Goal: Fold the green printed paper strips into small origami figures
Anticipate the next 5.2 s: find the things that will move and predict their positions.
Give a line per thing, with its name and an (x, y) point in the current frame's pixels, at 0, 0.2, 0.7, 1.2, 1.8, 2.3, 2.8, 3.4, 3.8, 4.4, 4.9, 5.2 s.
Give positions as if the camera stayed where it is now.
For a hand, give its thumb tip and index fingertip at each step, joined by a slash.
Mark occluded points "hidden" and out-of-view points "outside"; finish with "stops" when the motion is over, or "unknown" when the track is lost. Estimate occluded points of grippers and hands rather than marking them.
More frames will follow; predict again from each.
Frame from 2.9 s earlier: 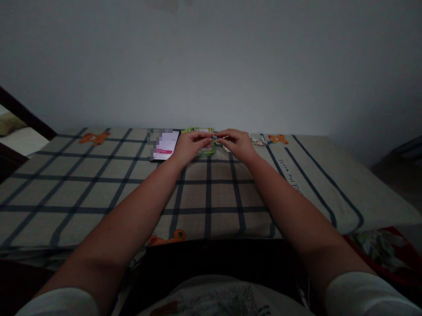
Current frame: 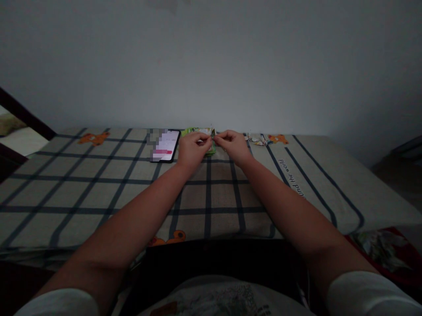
right hand: (213, 138)/(216, 139) (213, 139)/(217, 141) (216, 137)/(221, 136) (214, 140)/(216, 139) (219, 137)/(219, 139) (214, 136)/(215, 131) (215, 135)/(212, 136) (214, 139)/(210, 139) (213, 138)/(211, 139) (212, 137)/(213, 137) (218, 130)/(219, 137) (220, 130)/(219, 134)

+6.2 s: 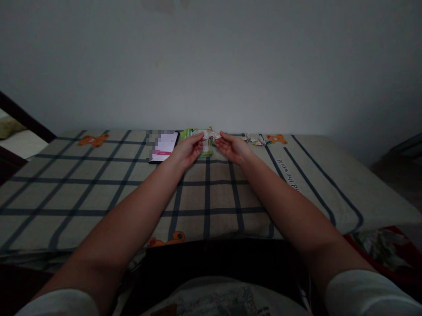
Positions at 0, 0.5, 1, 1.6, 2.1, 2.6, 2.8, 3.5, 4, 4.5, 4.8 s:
small folded printed paper strip: (211, 135) (212, 136) (213, 133) (223, 134) (265, 138) (276, 145) (275, 144) (277, 145) stops
left hand: (203, 134)/(203, 134) (202, 138)/(203, 132) (204, 135)/(203, 133) (222, 137)/(220, 136) (258, 145)/(262, 144) (269, 150)/(273, 151) (269, 150)/(273, 151) (252, 142)/(254, 142) (203, 134)/(207, 130) (201, 138)/(205, 135) (202, 138)/(206, 136)
right hand: (220, 134)/(219, 134) (223, 137)/(223, 133) (221, 135)/(220, 132) (225, 128)/(224, 132) (272, 137)/(268, 141) (283, 144)/(279, 142) (281, 142)/(277, 140) (276, 128)/(270, 127) (211, 147)/(207, 145) (206, 153)/(205, 151) (206, 152)/(204, 152)

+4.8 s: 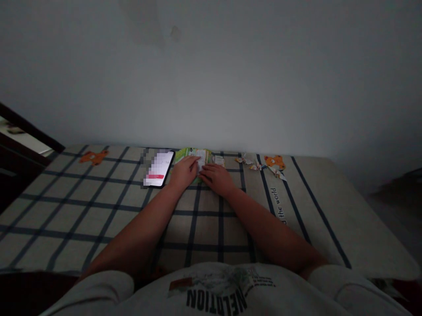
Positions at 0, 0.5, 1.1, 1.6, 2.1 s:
green printed wrapper sheet: (194, 162) (194, 162) (196, 164) (200, 163) (203, 161)
left hand: (196, 162)/(202, 158) (197, 163)/(202, 158) (195, 161)/(200, 157) (193, 160)/(196, 151) (194, 162)/(196, 150)
right hand: (200, 177)/(199, 174) (202, 173)/(202, 173) (205, 173)/(207, 171) (205, 170)/(209, 173) (206, 168)/(210, 171)

